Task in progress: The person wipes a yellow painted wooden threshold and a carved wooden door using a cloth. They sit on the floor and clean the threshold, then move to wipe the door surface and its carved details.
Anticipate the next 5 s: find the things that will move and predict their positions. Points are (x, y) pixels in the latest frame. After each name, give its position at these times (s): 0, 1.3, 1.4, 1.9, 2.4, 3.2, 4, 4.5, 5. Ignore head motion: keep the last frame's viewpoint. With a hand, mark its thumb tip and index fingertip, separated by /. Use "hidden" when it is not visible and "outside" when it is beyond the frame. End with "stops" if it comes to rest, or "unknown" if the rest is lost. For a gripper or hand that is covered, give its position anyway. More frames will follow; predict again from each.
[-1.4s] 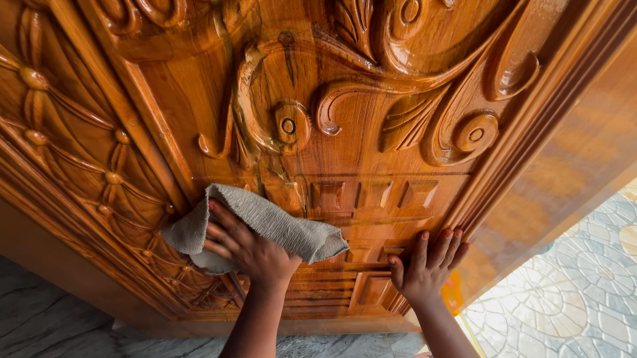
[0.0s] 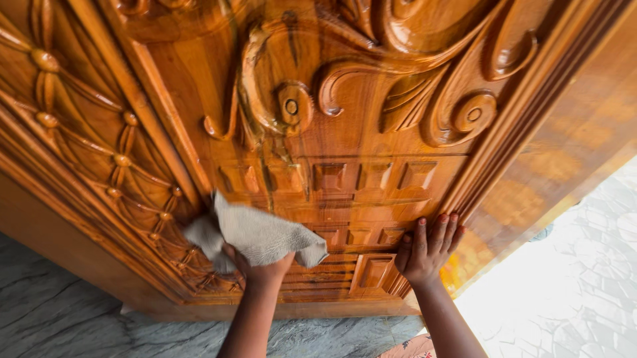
grey cleaning cloth: (256, 236) (315, 247) (295, 254) (295, 192) (341, 223) (238, 219) (310, 208) (363, 204) (339, 211)
left hand: (303, 243)/(269, 220) (372, 262)/(358, 234) (347, 265)/(327, 237) (377, 207)/(340, 164) (402, 249)/(405, 209) (290, 213)/(243, 180) (365, 214)/(336, 178) (423, 218)/(421, 184) (397, 234)/(391, 194)
right hand: (410, 237)/(423, 217) (402, 235)/(415, 215) (410, 235)/(419, 216) (408, 227)/(418, 207) (401, 239)/(419, 209) (411, 234)/(418, 217) (410, 225)/(414, 208) (427, 230)/(441, 209) (427, 225)/(453, 204)

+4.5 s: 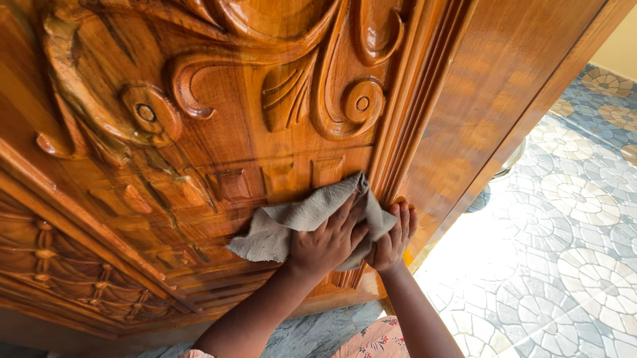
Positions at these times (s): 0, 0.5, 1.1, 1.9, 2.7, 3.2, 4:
grey cleaning cloth: (312, 221) (289, 232) (193, 254) (285, 249) (325, 233) (269, 245) (152, 304)
left hand: (369, 225)/(361, 193) (349, 244)/(337, 207) (246, 247)/(194, 217) (340, 249)/(324, 221) (383, 244)/(382, 206) (321, 242)/(307, 211) (193, 290)/(122, 286)
right hand: (375, 235)/(384, 213) (374, 230)/(393, 207) (362, 239)/(389, 213) (375, 237)/(395, 211) (377, 254)/(411, 218) (377, 248)/(405, 215) (322, 267)/(346, 238)

